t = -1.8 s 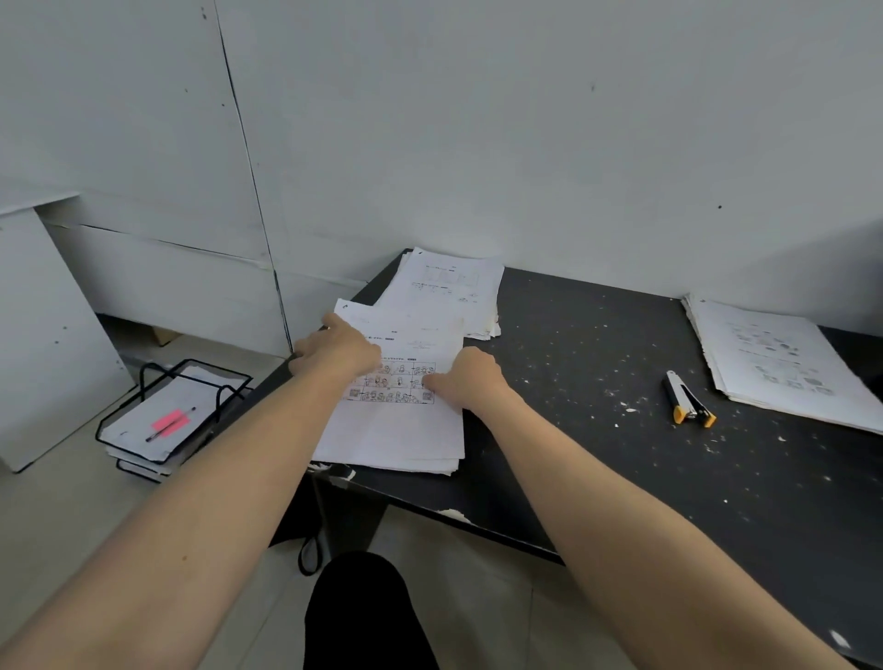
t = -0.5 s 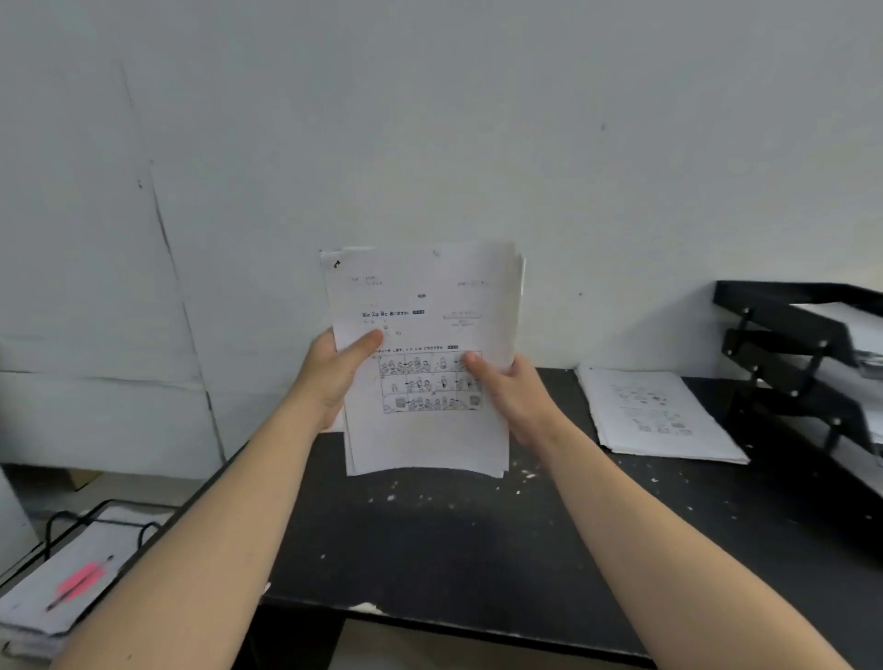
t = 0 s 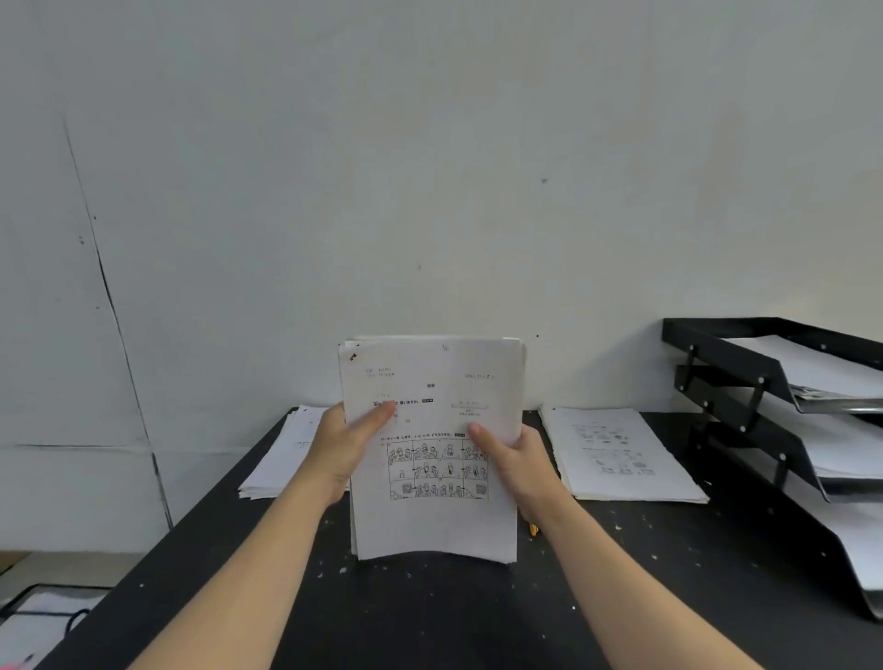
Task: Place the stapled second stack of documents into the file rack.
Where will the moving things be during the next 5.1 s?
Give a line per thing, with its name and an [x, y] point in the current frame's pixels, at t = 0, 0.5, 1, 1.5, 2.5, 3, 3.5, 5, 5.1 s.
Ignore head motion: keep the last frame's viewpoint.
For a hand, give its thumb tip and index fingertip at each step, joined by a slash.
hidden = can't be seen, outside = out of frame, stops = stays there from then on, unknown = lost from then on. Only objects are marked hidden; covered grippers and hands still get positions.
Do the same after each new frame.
paper stack with one comic panel on top sheet: [433, 448] [430, 444] [427, 447] [429, 447] [438, 439] [491, 375] [534, 363] [485, 426] [480, 436]
silver and orange stapler: [533, 526] [533, 526] [533, 526] [533, 526] [533, 526] [533, 526] [533, 526] [371, 365] [374, 371]
left hand: [392, 407]/[392, 400] [394, 397]/[393, 390] [390, 394]/[396, 387] [386, 388]/[390, 387] [405, 418]/[408, 408] [463, 364]/[463, 358] [464, 472]/[483, 469] [367, 354]/[375, 355] [367, 356]/[378, 361]
right hand: [470, 430]/[465, 426] [468, 399]/[489, 377] [355, 377]/[368, 343] [429, 350]/[444, 329] [467, 483]/[461, 461] [531, 408]/[523, 408] [565, 394]/[560, 398] [517, 452]/[509, 444] [513, 458]/[505, 452]

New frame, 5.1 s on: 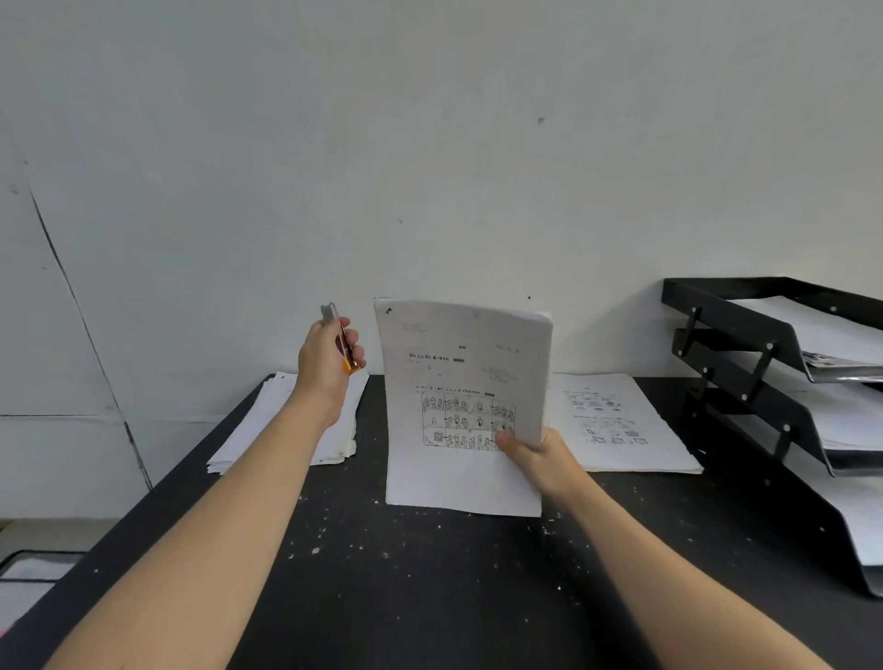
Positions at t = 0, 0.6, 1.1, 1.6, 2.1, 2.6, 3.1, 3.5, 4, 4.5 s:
silver and orange stapler: [341, 338] [357, 329] [354, 325] [346, 251] [387, 260] [382, 260] [381, 267] [383, 270] [389, 276] [393, 267]
left hand: [336, 321]/[348, 326] [387, 338]/[381, 341] [380, 326]/[374, 340] [334, 222]/[360, 246] [399, 234]/[381, 259] [392, 234]/[384, 254] [384, 238]/[386, 261] [390, 241]/[391, 261] [398, 249]/[398, 265] [400, 261]/[391, 285]
right hand: [498, 431]/[490, 424] [495, 413]/[489, 402] [492, 404]/[482, 393] [484, 402]/[477, 390] [488, 404]/[478, 396] stops

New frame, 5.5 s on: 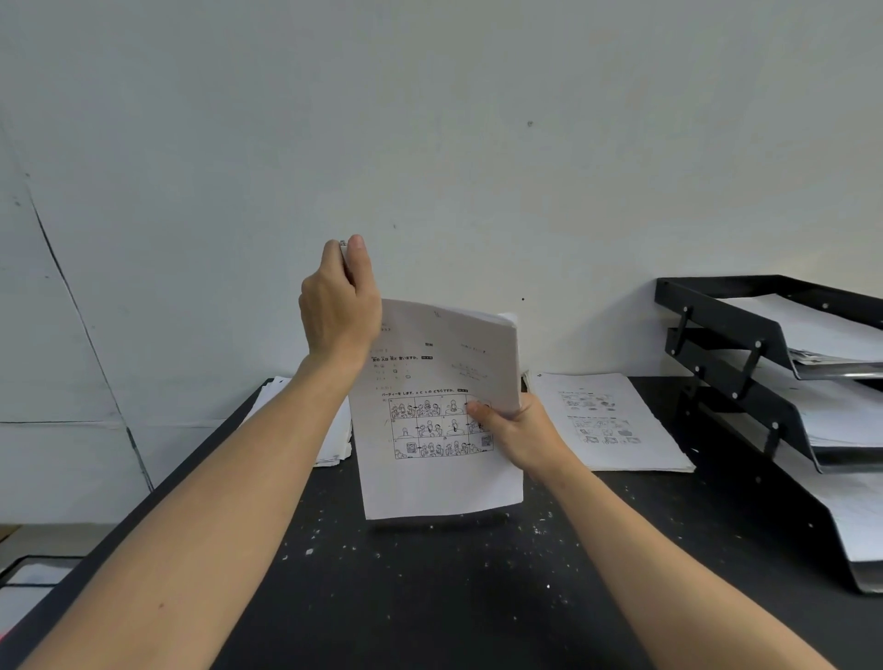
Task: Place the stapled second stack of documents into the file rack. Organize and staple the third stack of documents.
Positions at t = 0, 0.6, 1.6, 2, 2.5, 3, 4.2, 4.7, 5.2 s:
paper stack with one comic panel on top sheet: [436, 407] [434, 415] [467, 410] [475, 416] [485, 409] [513, 372] [841, 253] [819, 298] [822, 325]
silver and orange stapler: [344, 258] [346, 259] [355, 389] [383, 438] [375, 497] stops
left hand: [346, 243]/[349, 283] [351, 244]/[352, 289] [335, 329]/[351, 368] [385, 436]/[373, 443] [386, 394]/[397, 438] [458, 373]/[460, 353] [776, 274]/[776, 276] [775, 312]/[754, 308] [721, 261]/[707, 276]
right hand: [470, 403]/[461, 399] [470, 408]/[460, 406] [498, 403]/[493, 397] [505, 408]/[500, 401] [516, 401]/[511, 398] [541, 373]/[540, 367] outside [868, 309]/[856, 307] [811, 267]/[806, 267]

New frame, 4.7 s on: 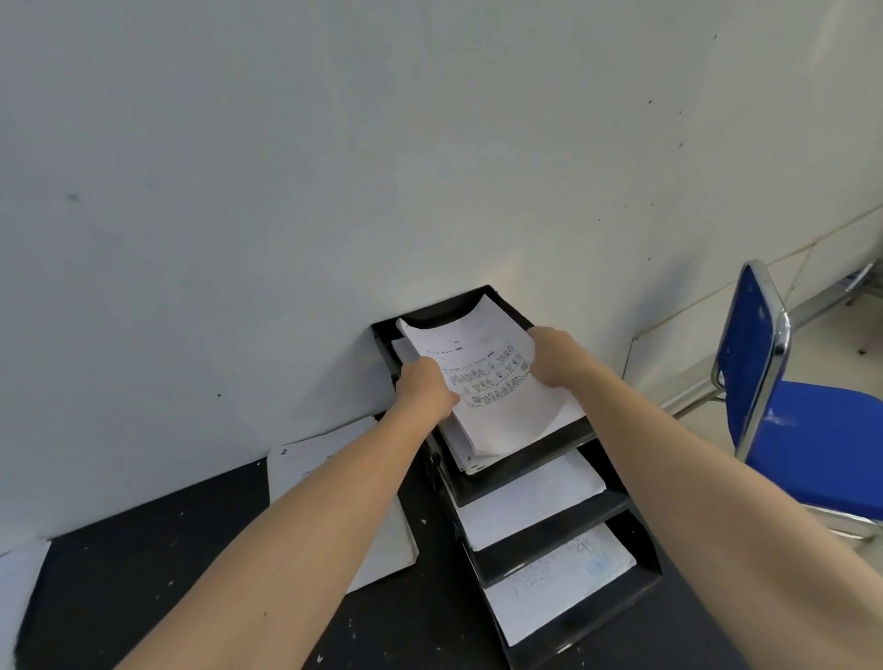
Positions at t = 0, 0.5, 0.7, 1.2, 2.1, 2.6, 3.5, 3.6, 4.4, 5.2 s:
paper stack with one comic panel on top sheet: [488, 373] [491, 405] stops
worn paper stack with two picture grids on top sheet: [338, 497] [338, 497] [338, 497] [338, 497] [336, 530] [294, 575] outside outside outside outside
left hand: [454, 397]/[440, 388] [379, 379]/[371, 394] [280, 435]/[271, 427] [212, 579]/[213, 585] [287, 519]/[257, 511] [235, 582]/[227, 561] outside outside outside outside
right hand: [533, 363]/[528, 354] [470, 357]/[472, 347] [346, 400]/[350, 367] [315, 539]/[325, 503] [356, 503]/[389, 487] [320, 541]/[322, 522] outside/[176, 651] outside/[175, 653] outside outside

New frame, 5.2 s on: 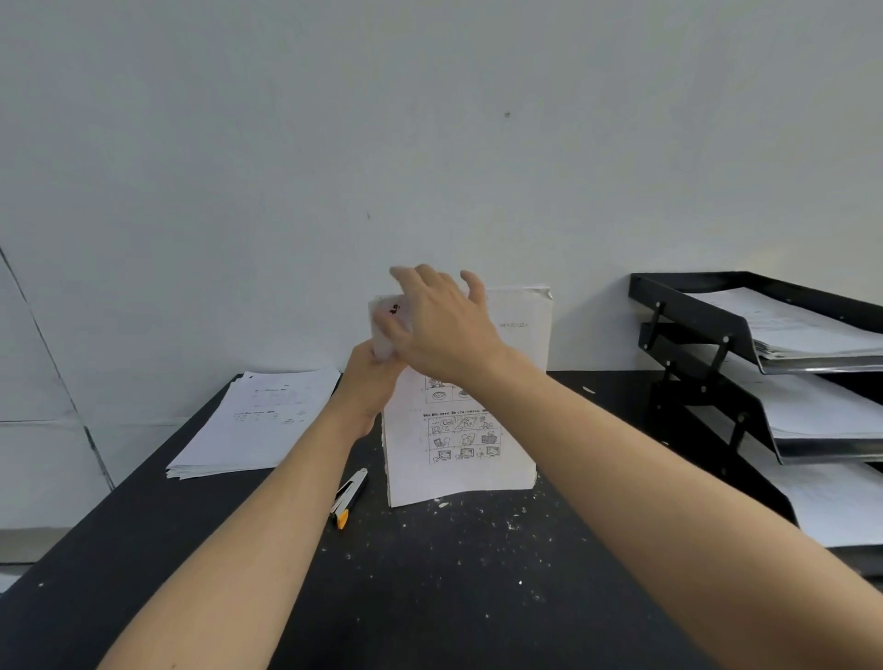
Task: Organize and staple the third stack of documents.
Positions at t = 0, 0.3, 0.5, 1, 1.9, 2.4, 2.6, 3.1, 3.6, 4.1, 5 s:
silver and orange stapler: [348, 497] [348, 497] [348, 497] [348, 497] [348, 497] [348, 497] [348, 497] [348, 497] [343, 405] [339, 249] [378, 243]
worn paper stack with two picture grids on top sheet: [459, 395] [460, 395] [457, 398] [462, 392] [465, 382] [459, 375] [462, 390] stops
left hand: [418, 346]/[423, 352] [417, 336]/[423, 336] [415, 340]/[422, 337] [416, 341]/[421, 337] [433, 416]/[436, 401] [413, 359]/[415, 351] [417, 372]/[420, 363] [374, 465]/[349, 471] [353, 407]/[350, 405] [342, 253]/[351, 241] [387, 243]/[389, 225]
right hand: [385, 306]/[396, 271] [426, 295]/[447, 253] [461, 309]/[491, 251] [495, 410]/[487, 393] [489, 433]/[487, 411] [484, 429]/[480, 407] [488, 423]/[480, 401] [490, 415]/[488, 400] stops

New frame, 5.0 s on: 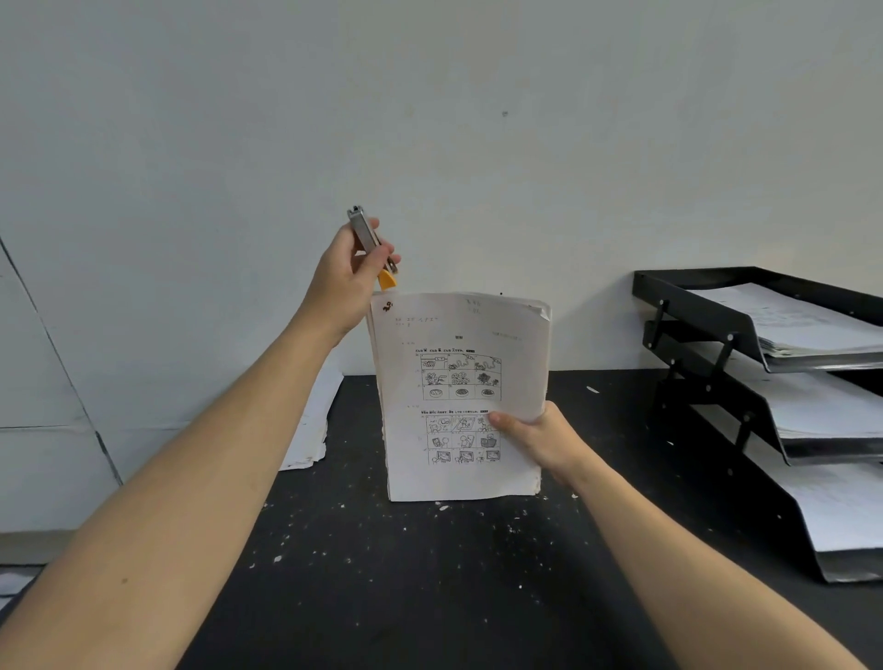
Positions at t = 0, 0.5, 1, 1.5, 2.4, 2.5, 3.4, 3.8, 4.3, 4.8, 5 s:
silver and orange stapler: [373, 247] [392, 264] [390, 269] [402, 259] [392, 262] [401, 267] [405, 280] [401, 279] [374, 246] [361, 242] [356, 241]
left hand: [381, 248]/[383, 229] [398, 263]/[402, 243] [393, 265]/[407, 259] [404, 261]/[407, 274] [399, 258]/[403, 245] [409, 266]/[414, 249] [415, 284]/[425, 262] [410, 281]/[415, 266] [390, 235]/[378, 260] [371, 228]/[373, 256] [358, 232]/[371, 259]

